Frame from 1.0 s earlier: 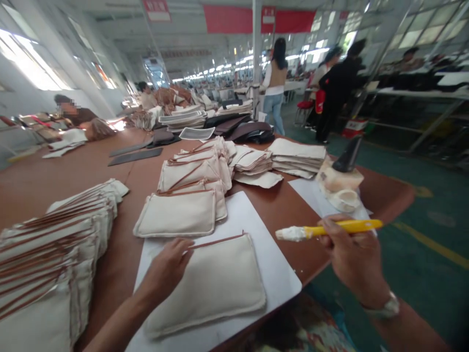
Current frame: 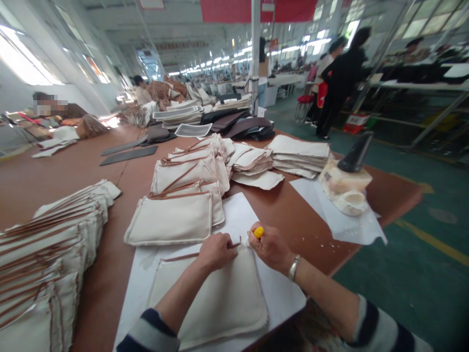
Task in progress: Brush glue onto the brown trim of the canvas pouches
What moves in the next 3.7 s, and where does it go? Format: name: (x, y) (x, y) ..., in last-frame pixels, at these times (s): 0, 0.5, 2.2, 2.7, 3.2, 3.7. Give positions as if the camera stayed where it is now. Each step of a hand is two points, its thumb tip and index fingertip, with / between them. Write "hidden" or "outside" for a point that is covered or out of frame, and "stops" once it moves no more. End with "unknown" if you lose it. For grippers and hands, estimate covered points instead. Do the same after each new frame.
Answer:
yellow-handled glue brush: (256, 234) (325, 271) hidden (443, 205) (382, 207) (409, 214)
canvas pouch with brown trim: (211, 295) (197, 329) hidden hidden hidden hidden
canvas pouch with brown trim: (170, 221) (170, 221) (170, 221) (174, 222) (197, 246) (235, 285)
left hand: (233, 252)/(230, 250) (236, 323)/(241, 329) (129, 238)/(135, 224) (199, 199)/(196, 201) unknown
right hand: (253, 229)/(256, 237) (316, 257)/(311, 269) unknown

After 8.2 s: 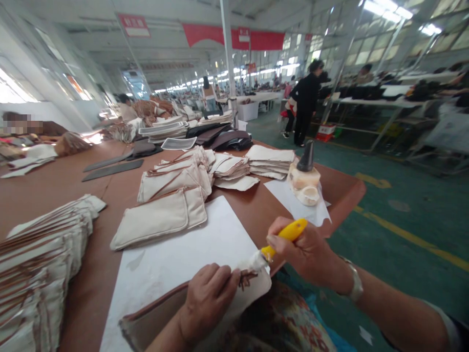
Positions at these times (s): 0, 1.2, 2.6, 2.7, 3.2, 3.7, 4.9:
yellow-handled glue brush: (276, 245) hidden (310, 228) (310, 229) (280, 226) (306, 229) (420, 208)
canvas pouch with brown trim: (191, 311) outside hidden hidden hidden hidden hidden
canvas pouch with brown trim: (151, 220) (151, 220) (186, 248) (191, 249) (217, 286) (213, 291) (196, 268)
left hand: (237, 278)/(241, 274) outside (208, 234)/(204, 234) (211, 236)/(208, 237) (233, 257)/(229, 264) (231, 275)/(231, 277) (152, 182)/(173, 220)

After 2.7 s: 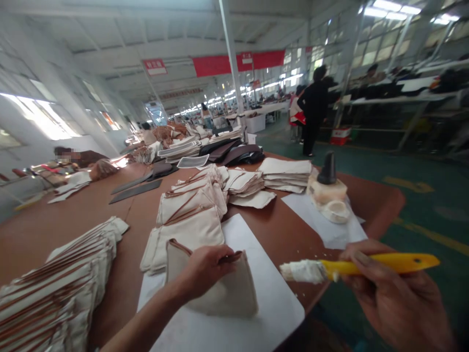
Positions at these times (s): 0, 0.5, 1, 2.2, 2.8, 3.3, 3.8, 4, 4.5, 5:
yellow-handled glue brush: (355, 267) (316, 264) (353, 271) outside (351, 212) (365, 214) (313, 249) (312, 252) (283, 264) (302, 263)
canvas pouch with brown trim: (211, 282) (244, 334) (239, 342) (220, 315) (236, 310) (235, 318) (231, 327) (235, 331) (237, 341) (235, 346)
left hand: (231, 265)/(228, 266) (260, 296)/(256, 304) (260, 323)/(260, 324) (172, 216)/(193, 254) (243, 273)/(242, 269) (246, 271)/(241, 266) (247, 281)/(245, 269) (248, 284)/(248, 277) (253, 288)/(251, 285) (251, 292)/(250, 299)
right hand: (348, 251)/(349, 256) (313, 255)/(310, 267) (340, 256)/(336, 269) outside (350, 211)/(345, 211) (362, 210)/(363, 214) (312, 238)/(311, 243) (315, 241)/(312, 247) (286, 251)/(286, 259) (299, 255)/(298, 263)

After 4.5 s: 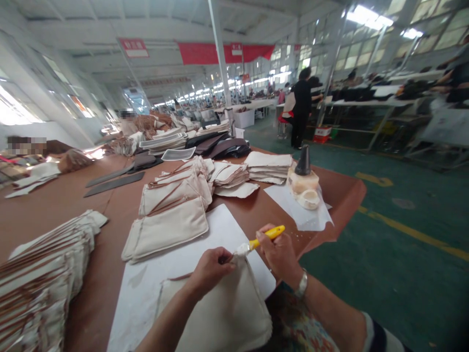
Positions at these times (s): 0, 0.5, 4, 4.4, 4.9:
yellow-handled glue brush: (258, 242) (272, 238) hidden (276, 233) (304, 231)
canvas pouch with brown trim: (169, 229) (169, 229) (181, 232) (231, 286) (237, 304)
left hand: (233, 266)/(231, 265) (230, 269)/(229, 274) (204, 218)/(198, 222) (242, 257)/(231, 258) (239, 272)/(244, 275)

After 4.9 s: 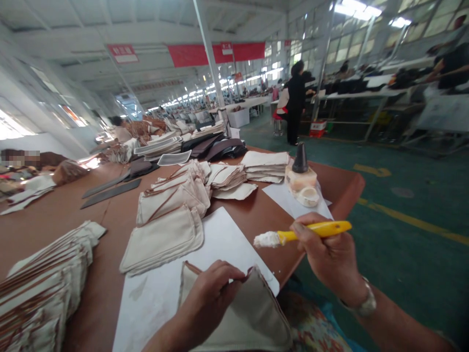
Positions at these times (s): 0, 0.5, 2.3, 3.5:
yellow-handled glue brush: (302, 234) (313, 238) hidden (244, 226)
canvas pouch with brown trim: (238, 313) (236, 310) (201, 308) (215, 313)
left hand: (238, 280)/(244, 283) (242, 275)/(242, 284) (172, 262)/(175, 258) (229, 258)/(232, 260)
right hand: (294, 223)/(291, 233) (310, 225)/(308, 232) unknown

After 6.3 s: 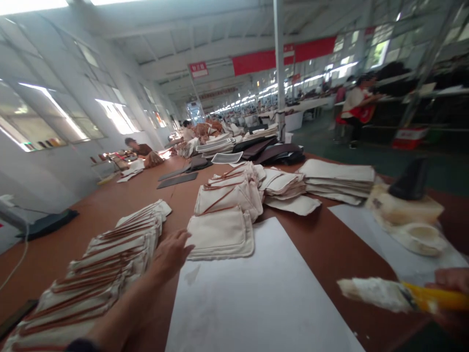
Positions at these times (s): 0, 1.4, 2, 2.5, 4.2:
yellow-handled glue brush: hidden outside (459, 314) (445, 336) hidden
canvas pouch with brown trim: (216, 231) (283, 313) outside outside (231, 346)
left hand: (190, 245)/(189, 240) (280, 272)/(275, 278) (313, 298)/(309, 301) (330, 337)/(324, 342) (232, 270)/(228, 273)

